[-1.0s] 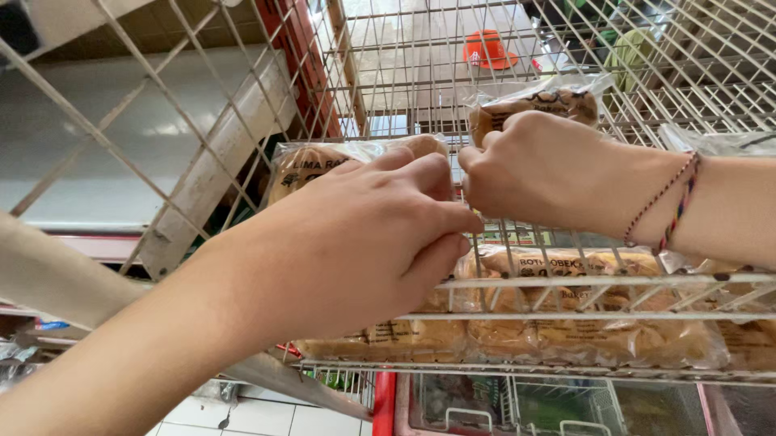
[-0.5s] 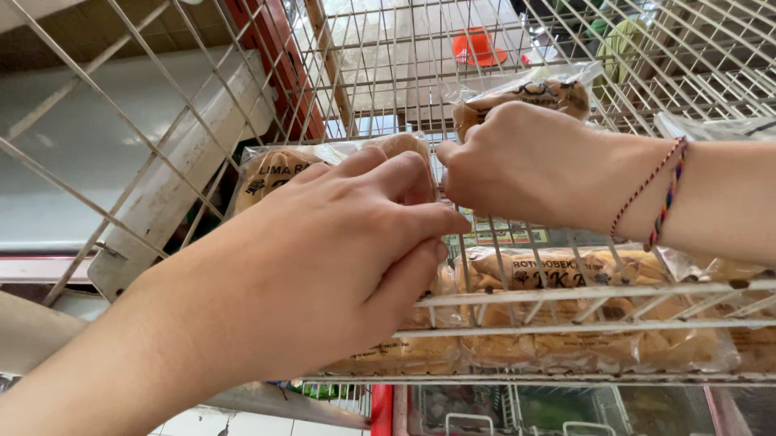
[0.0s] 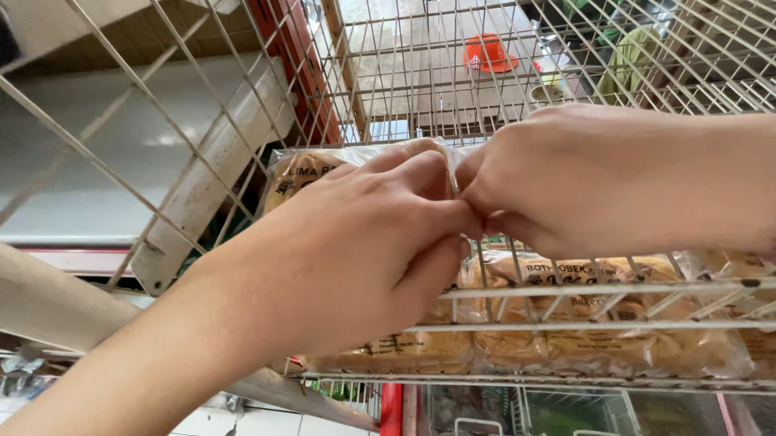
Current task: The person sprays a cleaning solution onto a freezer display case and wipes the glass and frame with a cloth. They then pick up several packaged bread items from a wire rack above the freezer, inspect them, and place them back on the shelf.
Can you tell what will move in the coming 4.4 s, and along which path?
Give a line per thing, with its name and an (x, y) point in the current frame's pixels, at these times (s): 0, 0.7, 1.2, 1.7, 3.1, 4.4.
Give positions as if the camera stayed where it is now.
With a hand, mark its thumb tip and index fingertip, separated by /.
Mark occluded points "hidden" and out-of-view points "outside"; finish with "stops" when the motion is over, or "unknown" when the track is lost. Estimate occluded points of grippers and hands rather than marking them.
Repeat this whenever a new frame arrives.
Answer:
oblong brown bread pack: (545, 169) (554, 243) (580, 243) outside hidden hidden
left hand: (452, 241)/(432, 253) (457, 248)/(444, 227) (446, 230)/(497, 224) outside unknown
right hand: (500, 224)/(512, 218) (598, 285)/(534, 202) (584, 247)/(546, 174) outside unknown

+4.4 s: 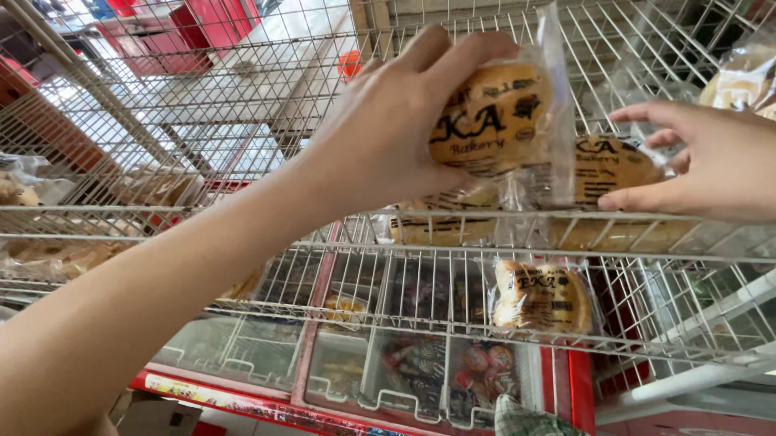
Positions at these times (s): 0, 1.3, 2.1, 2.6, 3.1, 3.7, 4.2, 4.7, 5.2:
round EKA Bakery bun in clear wrapper: (487, 119) (424, 202) (424, 202) (424, 202) (424, 202) (424, 202) (424, 202) hidden hidden
round EKA Bakery bun in clear wrapper: (444, 216) (444, 216) (317, 157) (328, 191) (326, 199) stops
round EKA pisang coklat bun in clear wrapper: (606, 179) (617, 182) (621, 171) (605, 132) (494, 136) (473, 135) (483, 181) (479, 196) (472, 201)
round EKA pisang coklat bun in clear wrapper: hidden hidden hidden hidden (574, 186) (597, 183) (652, 203) (623, 185) (621, 202)
left hand: (468, 182)/(503, 54) (375, 184)/(394, 137) (350, 162)/(375, 128) (383, 191)/(399, 144) (446, 126)/(463, 80) (432, 129)/(446, 81) (459, 168)/(471, 138) (453, 224)/(447, 182) (433, 215)/(481, 167)
right hand: (608, 213)/(614, 128) (624, 217)/(601, 151) (619, 191)/(589, 133) (609, 136)/(577, 102) (557, 101)/(557, 49) (569, 189)/(573, 161) (644, 198)/(638, 181) (624, 215)/(604, 162) (619, 226)/(579, 175)

